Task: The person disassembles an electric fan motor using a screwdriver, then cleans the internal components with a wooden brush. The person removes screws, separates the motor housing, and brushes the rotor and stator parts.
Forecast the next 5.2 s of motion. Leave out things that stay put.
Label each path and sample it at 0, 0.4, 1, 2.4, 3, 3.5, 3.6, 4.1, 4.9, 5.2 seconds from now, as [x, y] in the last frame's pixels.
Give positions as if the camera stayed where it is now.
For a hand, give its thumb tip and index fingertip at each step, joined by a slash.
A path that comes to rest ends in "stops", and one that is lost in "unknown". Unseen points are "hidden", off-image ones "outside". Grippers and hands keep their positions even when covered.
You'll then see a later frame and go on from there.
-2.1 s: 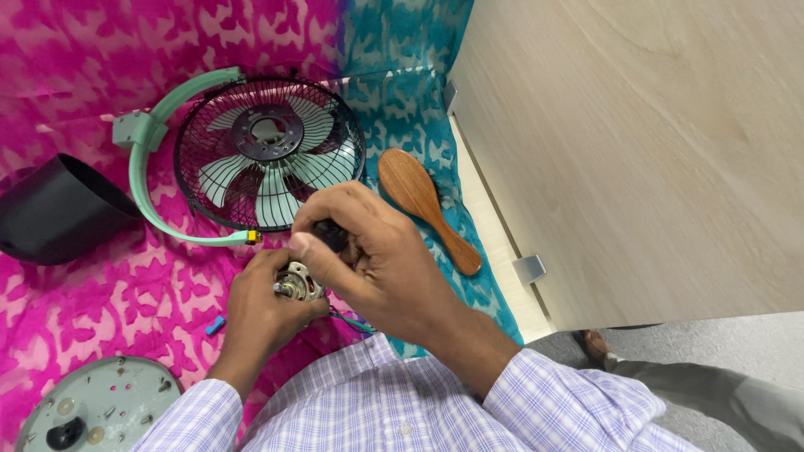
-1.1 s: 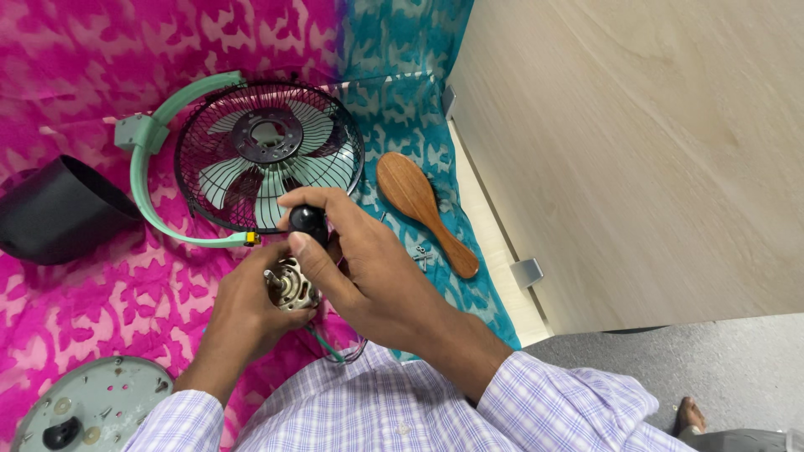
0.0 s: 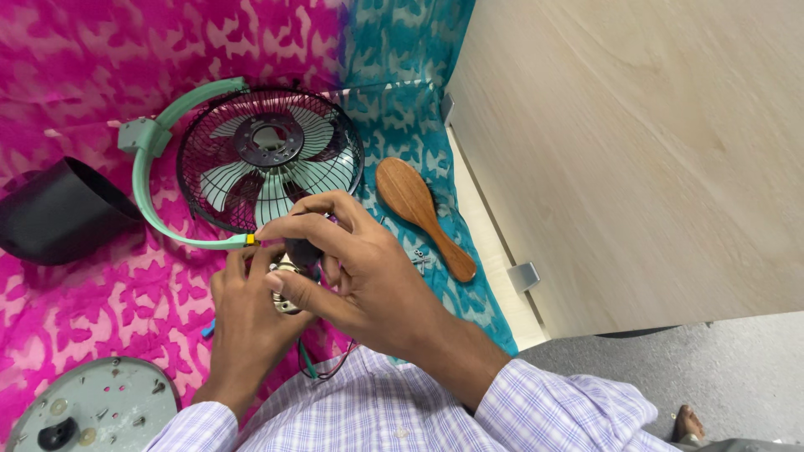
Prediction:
black-handled screwdriver: [304, 251] [310, 244] [320, 259] [316, 266] [322, 257] [280, 269] [288, 267] [384, 241] [399, 280] [399, 280]
brass-coloured motor end cover: [288, 289] [296, 283] [297, 290] [298, 289] [293, 277] [294, 277] [294, 278] [286, 282] [295, 280] [347, 277]
motor stator housing with wires: [295, 298] [303, 291] [303, 299] [307, 296] [302, 285] [301, 284] [302, 285] [298, 288] [331, 271] [383, 273]
silver rotor with shaft: [288, 280] [289, 279] hidden [292, 282] [287, 279] [289, 276] [289, 277] [280, 283] [310, 282] [359, 279]
left hand: [321, 303]/[281, 244] [326, 303]/[284, 248] [325, 300]/[281, 246] [323, 313]/[283, 240] [319, 307]/[270, 242] [319, 307]/[267, 238] [319, 307]/[265, 240] [324, 305]/[271, 249] [296, 280]/[319, 276] [311, 271]/[356, 285]
right hand: [274, 286]/[267, 235] [303, 246]/[284, 209] [281, 274]/[265, 232] [287, 269]/[269, 242] [327, 221]/[321, 189] [302, 251]/[288, 170] [317, 248]/[301, 180] [432, 210]/[444, 205] [316, 314]/[340, 241] [336, 300]/[364, 254]

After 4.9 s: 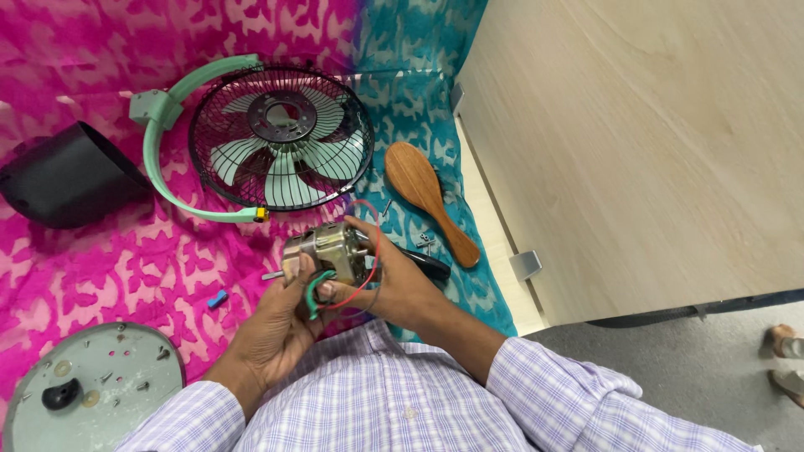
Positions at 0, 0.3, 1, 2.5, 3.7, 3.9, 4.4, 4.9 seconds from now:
brass-coloured motor end cover: [299, 260] [351, 258] [359, 270] [353, 284] [352, 292] stops
motor stator housing with wires: [335, 252] [387, 255] [377, 272] [380, 278] [379, 289] stops
silver rotor with shaft: [314, 262] [363, 261] hidden hidden hidden hidden hidden hidden
left hand: [300, 260]/[322, 258] [317, 251]/[357, 268] [363, 270]/[354, 256] [357, 265]/[347, 248] [362, 269]/[354, 255] [356, 267]/[352, 251] [359, 267]/[354, 253] [360, 272]/[358, 255]
right hand: [322, 292]/[344, 223] [342, 279]/[368, 237] [347, 316]/[365, 246] [373, 251]/[374, 250] [377, 254]/[378, 242] [373, 251]/[371, 244] [371, 253]/[373, 251] [381, 258]/[380, 257]

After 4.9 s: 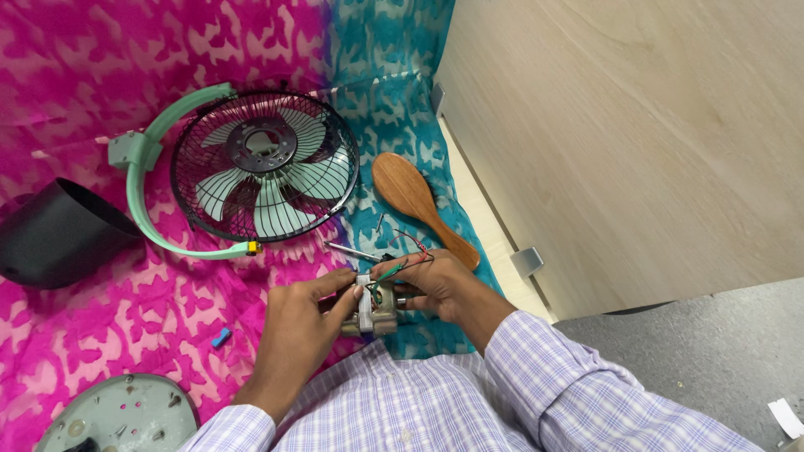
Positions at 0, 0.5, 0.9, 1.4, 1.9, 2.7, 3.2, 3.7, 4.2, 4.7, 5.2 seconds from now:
brass-coloured motor end cover: [350, 314] [349, 318] [345, 319] [346, 319] [346, 321] [343, 319] [343, 322] [341, 320] [342, 321] [344, 323] [350, 333]
motor stator housing with wires: [377, 308] [375, 311] [373, 310] [372, 311] [372, 312] [369, 309] [369, 313] [368, 310] [370, 310] [364, 315] [372, 323]
left hand: [357, 291]/[353, 274] [356, 294]/[351, 278] [354, 289]/[348, 273] [352, 293]/[348, 277] [350, 292]/[347, 277] [346, 291]/[341, 277] [347, 294]/[343, 278] [345, 293]/[339, 277] [346, 292]/[342, 278] [345, 290]/[337, 276] [352, 306]/[347, 289]
right hand: [378, 272]/[378, 271] [373, 278]/[373, 274] [371, 278]/[376, 273] [371, 275]/[368, 268] [365, 274]/[356, 270] [360, 264]/[356, 269] [361, 269]/[353, 272] [362, 268]/[352, 264] [362, 274]/[351, 260] [351, 292]/[355, 258] [372, 366]/[374, 315]

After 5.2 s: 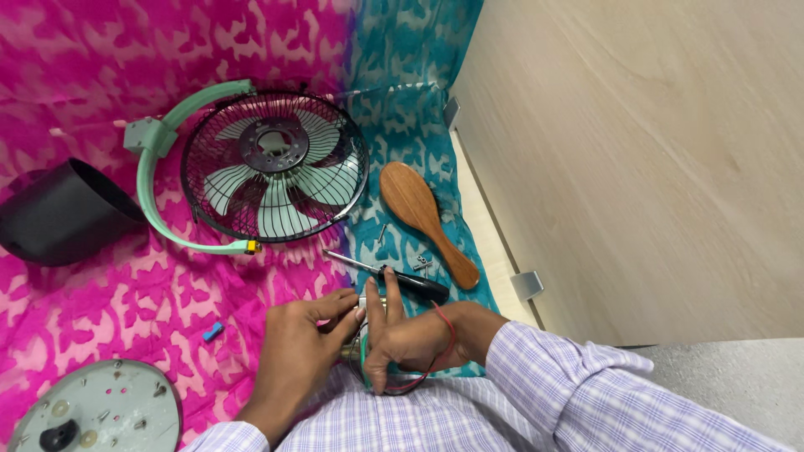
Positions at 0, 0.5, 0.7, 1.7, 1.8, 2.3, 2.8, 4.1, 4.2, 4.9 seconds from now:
brass-coloured motor end cover: [352, 340] [347, 339] [346, 334] [344, 332] [344, 332] [344, 329] [336, 313] stops
motor stator housing with wires: [374, 331] [374, 334] [373, 328] [372, 328] [372, 329] [365, 324] [362, 308] [361, 303] [363, 299] [358, 304]
left hand: [358, 313]/[353, 296] [355, 306]/[350, 286] [353, 307]/[349, 296] [350, 303]/[348, 286] [350, 304]/[348, 286] [351, 293]/[344, 282] [340, 284]/[333, 269] stops
right hand: [372, 376]/[375, 323] [364, 311]/[376, 288] [367, 299]/[368, 299] [362, 295]/[362, 297] [360, 287]/[366, 294] [353, 292]/[355, 293] [359, 278]/[355, 285] [380, 280]/[355, 265] [389, 272]/[359, 260] [378, 293]/[363, 285]

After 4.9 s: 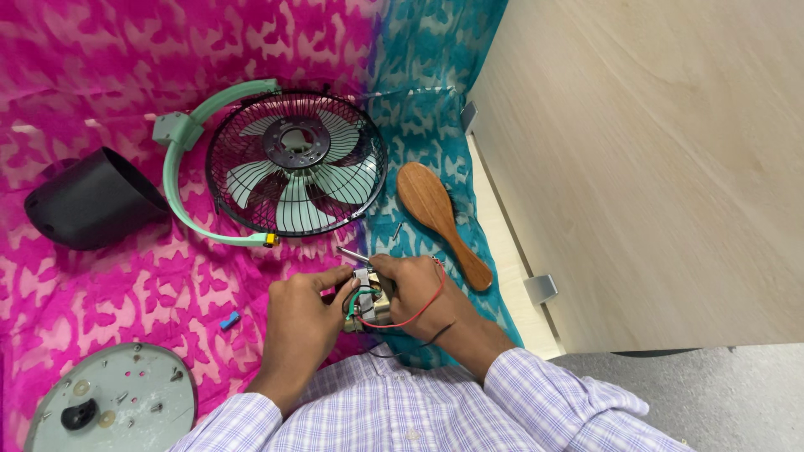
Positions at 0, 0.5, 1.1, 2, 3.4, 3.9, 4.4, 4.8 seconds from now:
brass-coloured motor end cover: [350, 309] [350, 307] [352, 309] [351, 306] [357, 300] [362, 304] [336, 297] [322, 291]
motor stator housing with wires: [374, 298] [378, 293] [380, 297] [377, 297] [384, 293] [387, 299] [391, 282] [399, 280]
left hand: [356, 279]/[349, 264] [354, 279]/[348, 264] [357, 281]/[350, 267] [356, 278]/[347, 259] [391, 303]/[362, 252] [395, 344]/[373, 257] [372, 324]/[346, 259] [361, 316]/[338, 256]
right hand: [394, 287]/[380, 279] [394, 282]/[378, 261] [391, 276]/[368, 260] [385, 282]/[383, 243] [429, 261]/[416, 239] [385, 331]/[373, 266] [402, 319]/[385, 251] [406, 314]/[407, 259]

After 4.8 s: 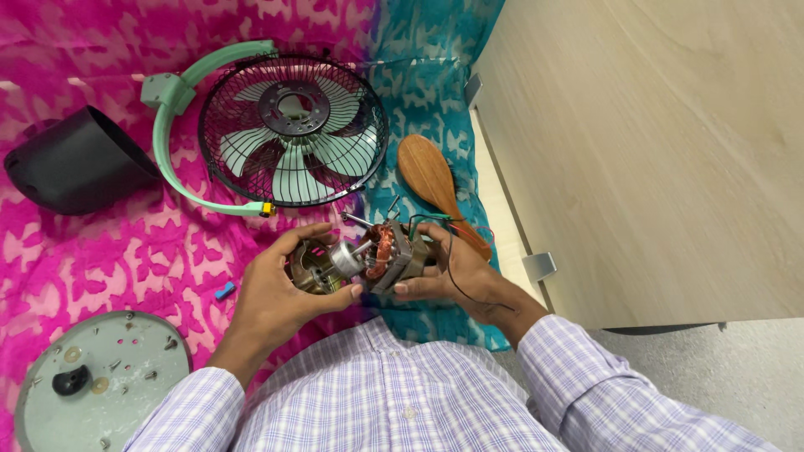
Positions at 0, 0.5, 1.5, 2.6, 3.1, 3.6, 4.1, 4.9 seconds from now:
brass-coloured motor end cover: [314, 266] [307, 266] [328, 260] [360, 230] [308, 225] [211, 230] [294, 233] [277, 204]
motor stator housing with wires: [394, 256] [380, 264] [381, 273] stops
silver rotor with shaft: [344, 260] [303, 232] [352, 246] [372, 236] [369, 218] [440, 209] [419, 230] [419, 230]
wooden brush: [436, 188] [436, 188] [436, 188] [436, 188] [436, 188] [436, 188] [443, 192] [326, 217]
left hand: [355, 292]/[331, 231] [259, 236]/[308, 241] [345, 281]/[334, 222] [379, 271]/[346, 175] [303, 219]/[309, 199] [140, 225]/[245, 196] [244, 212]/[318, 198] [233, 180]/[294, 175]
right hand: [402, 291]/[404, 235] [366, 282]/[388, 255] [357, 270]/[346, 208] [374, 240]/[358, 219] [364, 234]/[359, 192] [430, 203]/[439, 199] [456, 229]/[467, 202] [358, 245]/[367, 275]

